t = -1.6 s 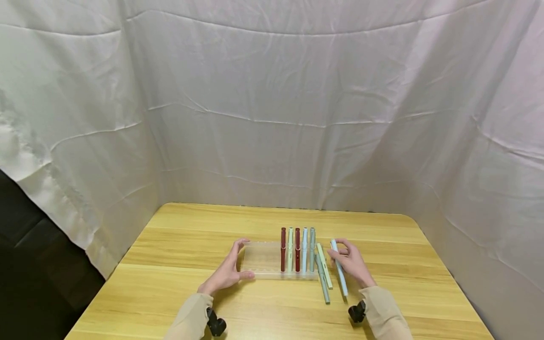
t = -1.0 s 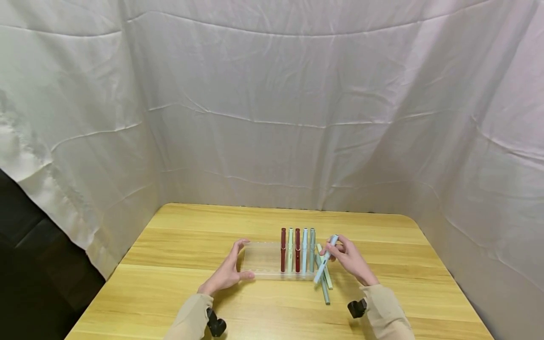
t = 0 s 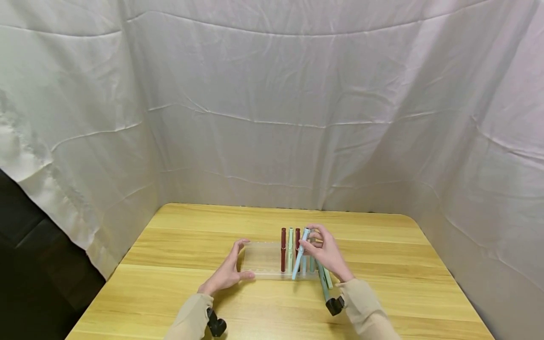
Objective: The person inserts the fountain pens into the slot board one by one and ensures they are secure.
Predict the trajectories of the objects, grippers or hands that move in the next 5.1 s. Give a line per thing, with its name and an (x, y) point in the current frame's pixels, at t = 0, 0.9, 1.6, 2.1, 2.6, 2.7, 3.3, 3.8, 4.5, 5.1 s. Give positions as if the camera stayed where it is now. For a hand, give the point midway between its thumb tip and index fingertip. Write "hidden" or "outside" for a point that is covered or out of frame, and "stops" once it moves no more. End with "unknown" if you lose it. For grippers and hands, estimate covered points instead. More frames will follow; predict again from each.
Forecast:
light blue fountain pen: (300, 253) (281, 248) (278, 252) stops
right hand: (303, 236) (284, 231) (279, 235) (277, 235) (277, 235) (276, 235) (284, 235) (331, 250) (333, 259) (331, 261)

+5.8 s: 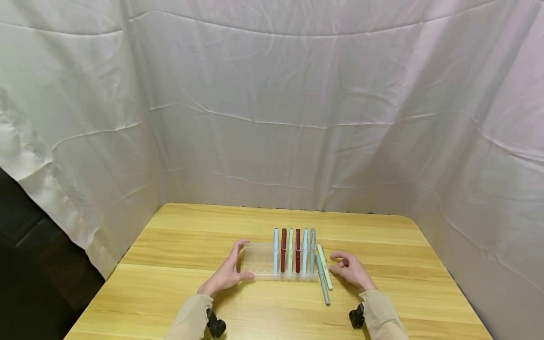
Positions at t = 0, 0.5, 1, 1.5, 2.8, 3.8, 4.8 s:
pale green fountain pen: (326, 267) (326, 267) (329, 270) (334, 275) (338, 271) (336, 269) (331, 259)
right hand: (331, 263) (330, 261) (332, 264) (329, 259) (336, 251) (335, 249) (331, 241)

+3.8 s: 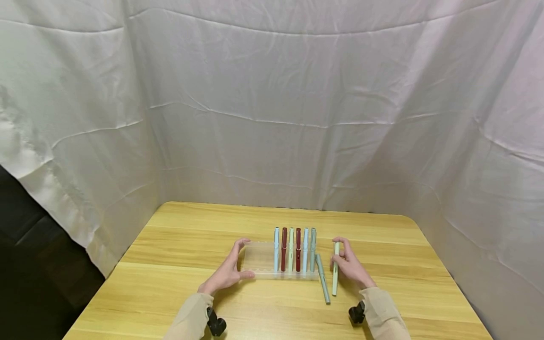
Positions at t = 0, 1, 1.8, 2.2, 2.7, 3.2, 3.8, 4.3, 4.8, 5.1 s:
pale green fountain pen: (336, 268) (331, 258) (316, 249) (304, 247) (287, 246) (276, 245) (273, 250) stops
right hand: (335, 248) (331, 241) (317, 234) (304, 231) (289, 229) (277, 230) (272, 236) (270, 236) stops

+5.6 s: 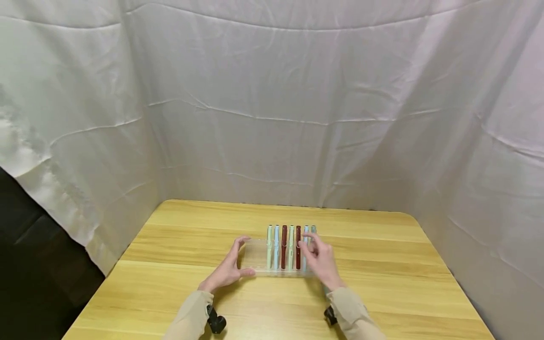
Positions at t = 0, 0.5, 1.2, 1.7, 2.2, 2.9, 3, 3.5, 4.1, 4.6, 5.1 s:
gray-green fountain pen: (326, 292) (326, 292) (324, 278) (325, 280) (323, 281) (325, 282) (325, 282) (326, 282) (327, 279) (327, 274) (323, 264)
right hand: (301, 240) (323, 252) (321, 257) (321, 260) (321, 263) (321, 264) (322, 264) (322, 263) (324, 260) (328, 251) (323, 241)

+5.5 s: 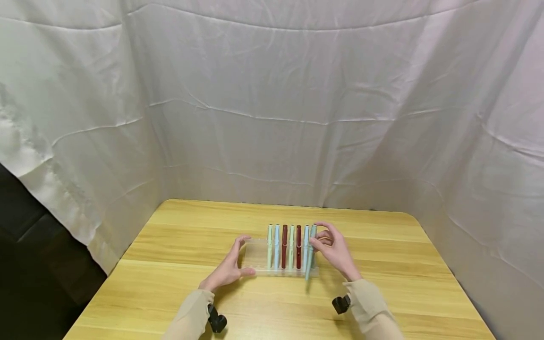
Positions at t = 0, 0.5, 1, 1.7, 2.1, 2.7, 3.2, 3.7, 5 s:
gray-green fountain pen: (310, 253) (293, 245) (282, 242) (267, 241) (265, 245) stops
right hand: (313, 232) (297, 227) (285, 225) (270, 225) (267, 230) stops

